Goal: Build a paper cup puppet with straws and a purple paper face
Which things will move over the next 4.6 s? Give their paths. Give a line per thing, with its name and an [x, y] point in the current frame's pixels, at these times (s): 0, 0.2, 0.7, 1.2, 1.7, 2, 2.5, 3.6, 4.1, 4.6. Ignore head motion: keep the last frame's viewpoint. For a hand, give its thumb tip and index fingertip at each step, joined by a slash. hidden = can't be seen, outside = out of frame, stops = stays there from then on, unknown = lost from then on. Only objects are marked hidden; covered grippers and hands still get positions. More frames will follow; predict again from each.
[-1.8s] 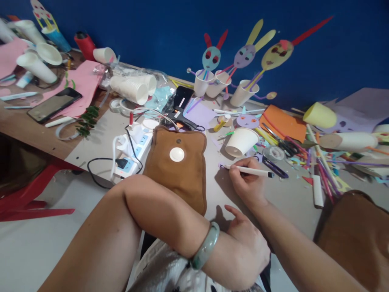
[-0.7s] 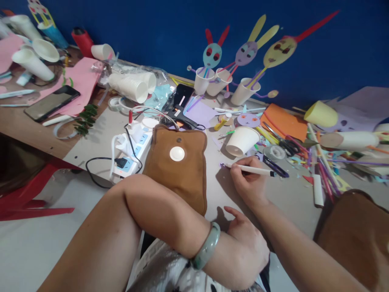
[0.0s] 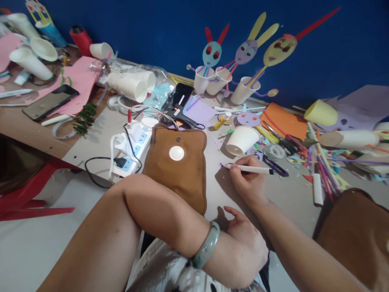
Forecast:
left hand: [237, 239]/[237, 241] [237, 240]/[235, 240] [236, 241]/[237, 241] [238, 241]/[238, 242] [238, 242]/[239, 243] [238, 240]/[239, 242] [238, 241]/[239, 244] [238, 243]/[242, 247] [238, 242]/[239, 243] [236, 242]/[238, 244]

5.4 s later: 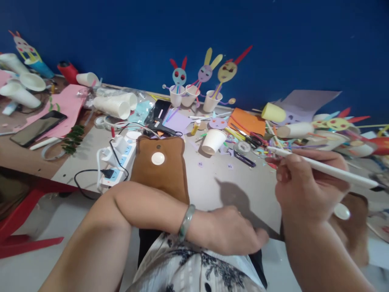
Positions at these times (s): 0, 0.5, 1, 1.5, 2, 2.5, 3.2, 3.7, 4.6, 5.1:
white marker pen: [322, 168] [313, 196] [281, 196] [274, 208] [269, 175] [273, 175] [273, 175] [273, 175] [273, 175] hidden
black hot glue gun: [160, 128] [160, 128] [160, 128] [160, 128] [160, 128] [160, 128] [156, 119] [169, 106] [309, 188] [341, 183]
left hand: [246, 234]/[248, 233] [246, 195]/[254, 176] [249, 201]/[258, 177] [248, 212]/[258, 191] [241, 186]/[257, 161] [165, 152]/[165, 144] [185, 182]/[185, 166] [184, 182]/[184, 167] [218, 222]/[216, 203] [226, 224]/[231, 215]
right hand: [290, 153]/[299, 159] [289, 185]/[291, 192] [258, 187]/[258, 194] [253, 199]/[251, 206] [270, 188]/[256, 182] [221, 160]/[213, 157] [157, 127]/[161, 120] [169, 128]/[177, 110] [274, 210]/[274, 199] [299, 190]/[293, 189]

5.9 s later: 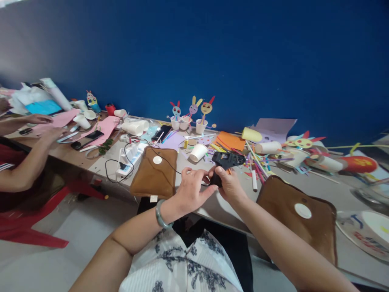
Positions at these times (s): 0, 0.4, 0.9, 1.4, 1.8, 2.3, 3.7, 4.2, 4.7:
black hot glue gun: [226, 161] [219, 159] [231, 157] [205, 158] [204, 153] [209, 153] [214, 159] stops
left hand: [214, 185]/[210, 178] [208, 179]/[206, 177] [216, 218]/[218, 219] [182, 152]/[184, 151] [185, 163]/[187, 166] [187, 164]/[188, 167] unknown
right hand: [215, 166]/[212, 173] [208, 165]/[214, 161] [233, 158]/[230, 160] [208, 166]/[208, 172] [208, 167]/[209, 170] [208, 171]/[209, 170] stops

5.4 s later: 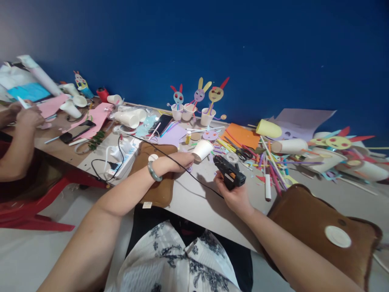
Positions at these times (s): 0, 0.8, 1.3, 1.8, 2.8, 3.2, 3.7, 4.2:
black hot glue gun: [229, 172] [232, 172] [235, 169] [238, 165] [239, 166] [226, 173] [237, 178] [232, 179]
left hand: [192, 163]/[191, 166] [191, 161]/[192, 163] [201, 160]/[199, 161] [211, 166]/[214, 165] [206, 174]/[205, 176] [198, 171]/[195, 174] [204, 181]/[212, 180] [204, 180]/[211, 180]
right hand: [215, 176]/[216, 174] [216, 176]/[217, 176] [216, 173]/[220, 174] [222, 168]/[223, 170] [223, 169]/[224, 175] [217, 181]/[229, 192] [228, 186]/[251, 197] [225, 186]/[247, 195]

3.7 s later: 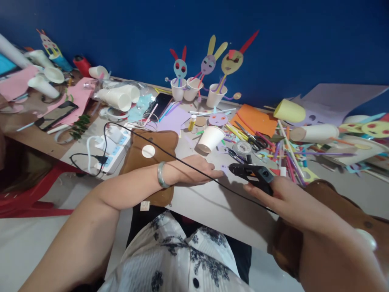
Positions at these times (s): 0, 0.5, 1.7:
black hot glue gun: [252, 175] [245, 175] [243, 175]

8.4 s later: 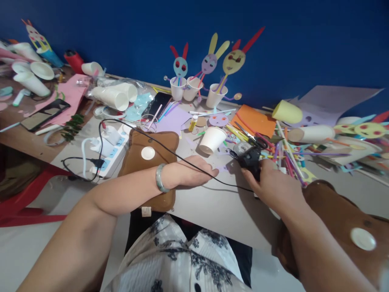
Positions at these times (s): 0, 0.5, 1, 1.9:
black hot glue gun: [249, 160] [241, 161] [237, 158] hidden
left hand: [217, 173]/[207, 177] [209, 183]/[216, 175] [198, 230]/[201, 216] [208, 140]/[208, 140]
right hand: [243, 168]/[257, 167] [240, 167]/[241, 162] [223, 170]/[228, 175] [223, 163]/[224, 164]

